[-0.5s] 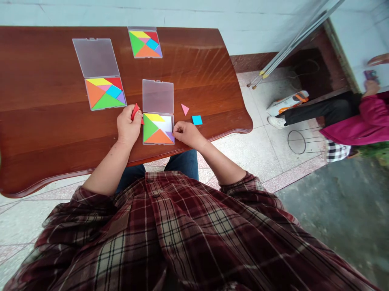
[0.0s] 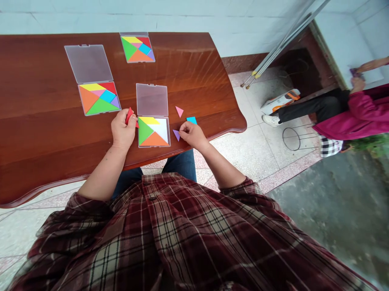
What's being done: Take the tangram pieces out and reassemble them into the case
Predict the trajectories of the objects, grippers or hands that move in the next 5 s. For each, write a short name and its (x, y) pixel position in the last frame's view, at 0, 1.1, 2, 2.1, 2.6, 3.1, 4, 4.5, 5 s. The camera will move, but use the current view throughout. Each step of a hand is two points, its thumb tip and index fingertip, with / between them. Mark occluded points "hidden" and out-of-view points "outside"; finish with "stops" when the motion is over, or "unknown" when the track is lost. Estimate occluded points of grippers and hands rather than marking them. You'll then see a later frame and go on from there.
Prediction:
red triangle tangram piece: (130, 116) (161, 121) (164, 122) (164, 122) (166, 124) (167, 124) (164, 123) stops
left hand: (133, 116)/(134, 116) (148, 118)/(149, 114) (140, 121)/(143, 120) (138, 122)/(140, 119) (140, 123)/(140, 118) (161, 123)/(167, 125) (141, 125)/(143, 123) (141, 126)/(143, 122) (137, 126)/(142, 121)
right hand: (180, 133)/(182, 133) (167, 124)/(168, 124) (172, 121)/(170, 123) (172, 121)/(170, 123) (174, 125)/(173, 125) (168, 121)/(172, 125) (167, 125)/(166, 123) (166, 129)/(164, 122) (176, 122)/(173, 117)

